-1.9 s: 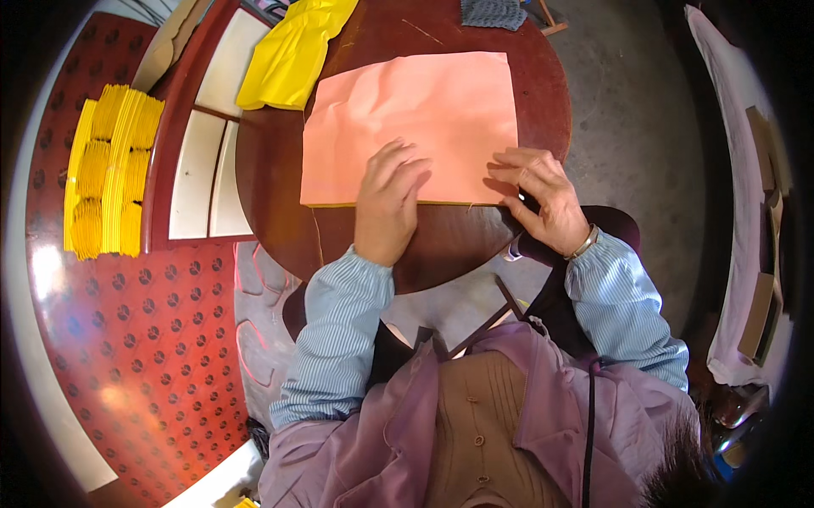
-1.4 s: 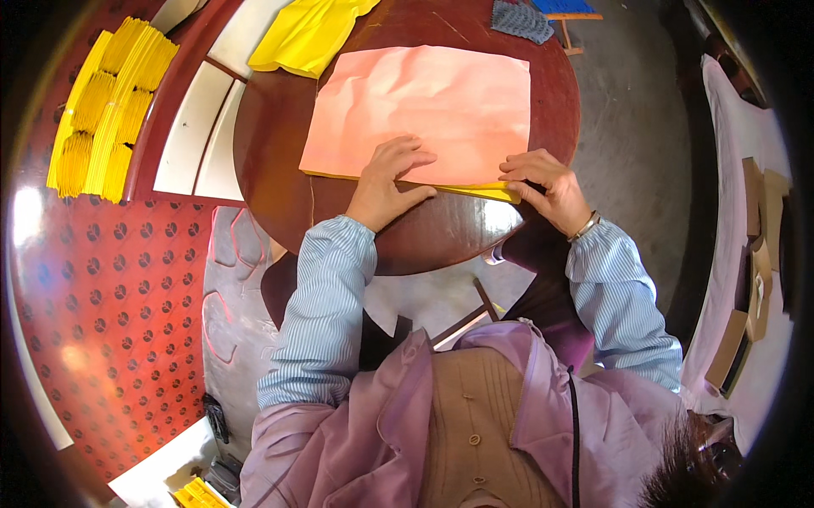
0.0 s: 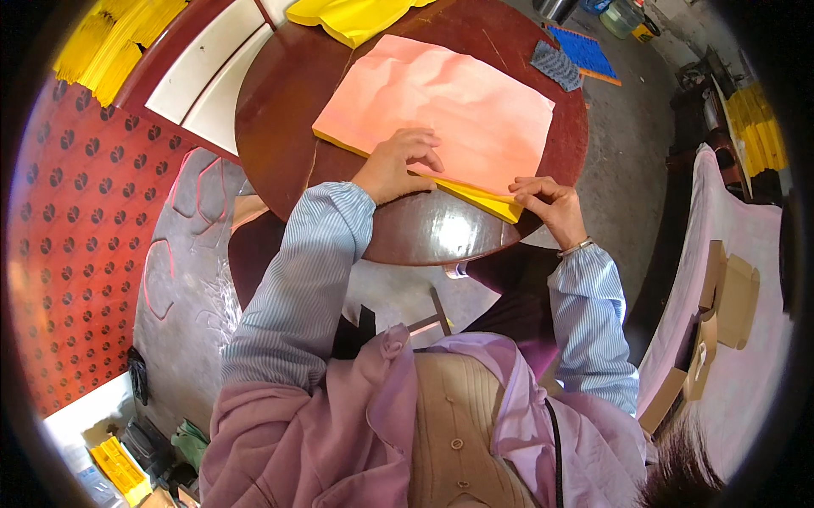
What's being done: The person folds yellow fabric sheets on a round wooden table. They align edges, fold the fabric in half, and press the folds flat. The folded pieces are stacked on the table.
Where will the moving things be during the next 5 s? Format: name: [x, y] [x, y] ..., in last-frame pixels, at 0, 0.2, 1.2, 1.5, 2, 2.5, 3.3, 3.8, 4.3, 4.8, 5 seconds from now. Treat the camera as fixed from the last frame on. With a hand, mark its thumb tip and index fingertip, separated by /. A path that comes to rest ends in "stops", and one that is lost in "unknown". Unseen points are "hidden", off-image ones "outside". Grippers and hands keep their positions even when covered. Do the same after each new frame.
thin yellow sheet: [354, 13] [354, 13] [354, 13] [354, 13] [354, 13] [354, 13] outside outside outside [372, 84] [419, 101]
stack of yellow sheets with a pink sheet: [438, 117] [437, 116] [436, 118] [435, 110] [420, 115] stops
left hand: [429, 187]/[435, 169] [428, 188]/[434, 168] [425, 182]/[435, 156] [414, 176]/[422, 142] [424, 180]/[433, 156] [290, 108]/[290, 96] [285, 115]/[283, 106] [310, 28]/[323, 30] [356, 5]/outside [319, 143]/[334, 115] [318, 145]/[328, 118]
right hand: [520, 197]/[516, 192] [519, 195]/[516, 193] [509, 203]/[508, 190] [506, 198]/[505, 184] [497, 166]/[503, 174] [362, 45]/[372, 40] [380, 41]/[380, 36] [385, 21]/[389, 18] [414, 5]/[416, 3] [490, 67]/[491, 64] [513, 130]/[528, 114]

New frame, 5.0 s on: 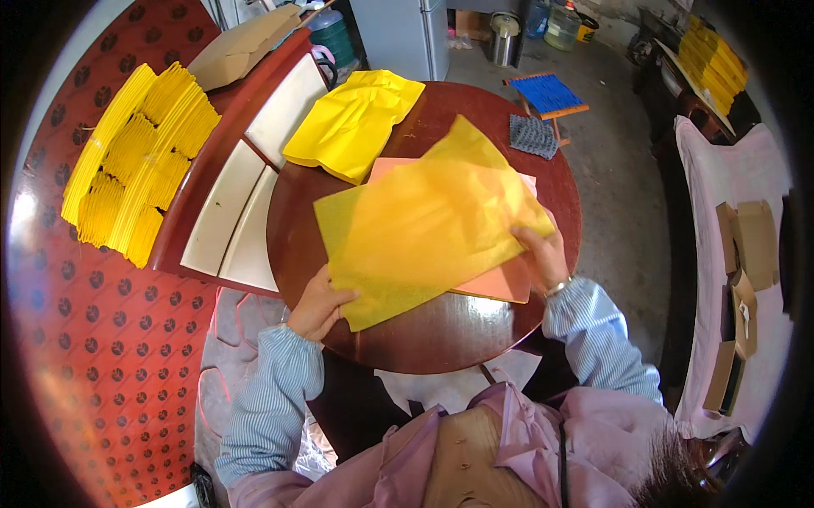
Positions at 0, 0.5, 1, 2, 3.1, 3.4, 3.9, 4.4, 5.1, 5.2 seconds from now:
thin yellow sheet: [430, 226] [449, 230] [442, 228] [450, 229] [453, 231] [450, 232] stops
left hand: [358, 291]/[357, 261] [361, 256]/[358, 233] [350, 241]/[348, 221] [420, 242]/[407, 199] unknown
right hand: [514, 228]/[522, 203] [521, 280]/[536, 246] [515, 276]/[525, 239] [513, 282]/[520, 258] [518, 283]/[526, 257] [525, 280]/[531, 253] [478, 271]/[483, 232] [483, 272]/[487, 232] [491, 275]/[492, 234] [491, 275]/[493, 234]

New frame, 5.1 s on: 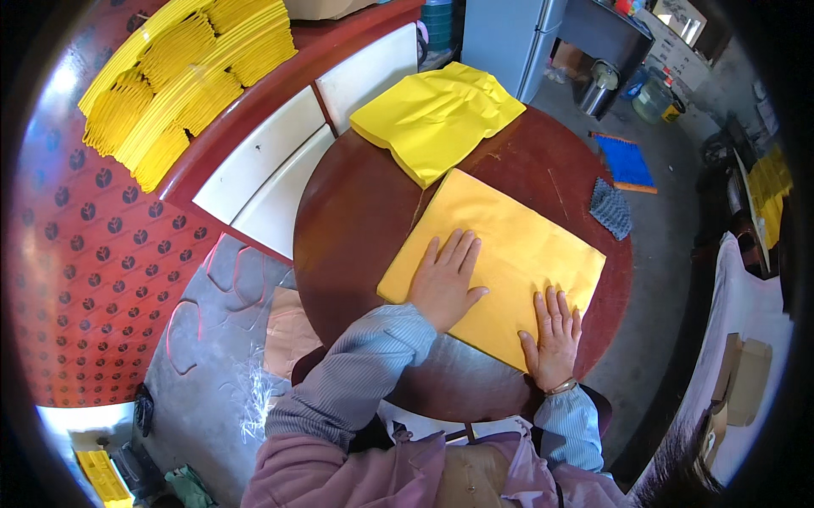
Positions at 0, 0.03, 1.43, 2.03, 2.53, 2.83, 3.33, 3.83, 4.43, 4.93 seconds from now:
thin yellow sheet: [493, 264] [493, 264] [493, 264] [493, 264] [493, 264] [493, 264] [493, 264] [493, 264] [493, 264] [489, 284]
left hand: [484, 288]/[475, 239] [484, 288]/[475, 238] [480, 252]/[480, 203] [470, 249]/[472, 201] [464, 250]/[470, 202] unknown
right hand: [521, 334]/[540, 295] [521, 334]/[540, 296] [533, 326]/[559, 293] [568, 298]/[595, 270] [573, 292]/[570, 272] [572, 294]/[569, 271] [575, 290]/[571, 270] [597, 228]/[610, 207] [573, 352]/[576, 337] [540, 389]/[539, 378]

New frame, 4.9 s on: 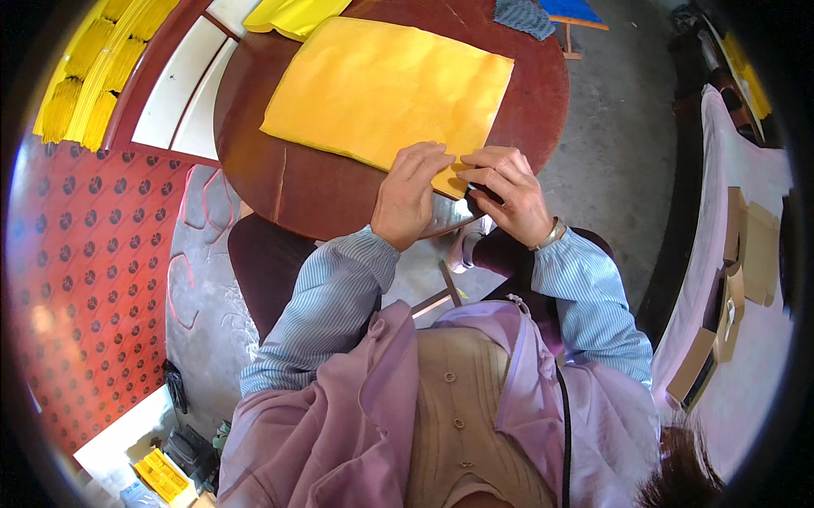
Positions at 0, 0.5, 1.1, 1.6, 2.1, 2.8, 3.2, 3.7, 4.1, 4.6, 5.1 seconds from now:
left hand: [427, 176]/[448, 157] [419, 183]/[437, 170] stops
right hand: [479, 195]/[466, 174] [472, 192]/[467, 181] [472, 199]/[466, 188] [470, 191]/[463, 178] [466, 184]/[462, 173] [463, 180]/[469, 166] [466, 182]/[467, 171] stops

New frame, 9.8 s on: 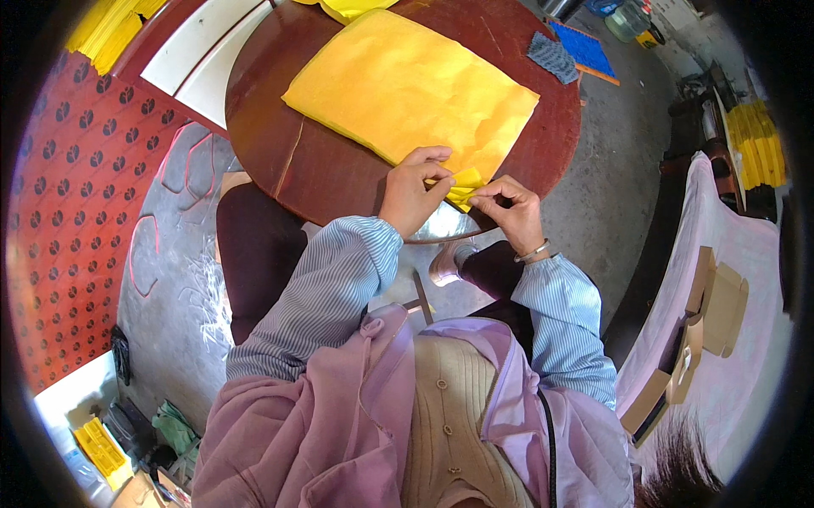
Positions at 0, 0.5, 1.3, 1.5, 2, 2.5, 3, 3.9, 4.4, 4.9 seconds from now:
right hand: [473, 201]/[475, 193] [476, 196]/[478, 191] [557, 69]/[570, 68] [533, 136]/[539, 132] [475, 210]/[471, 197] [473, 202]/[476, 194] stops

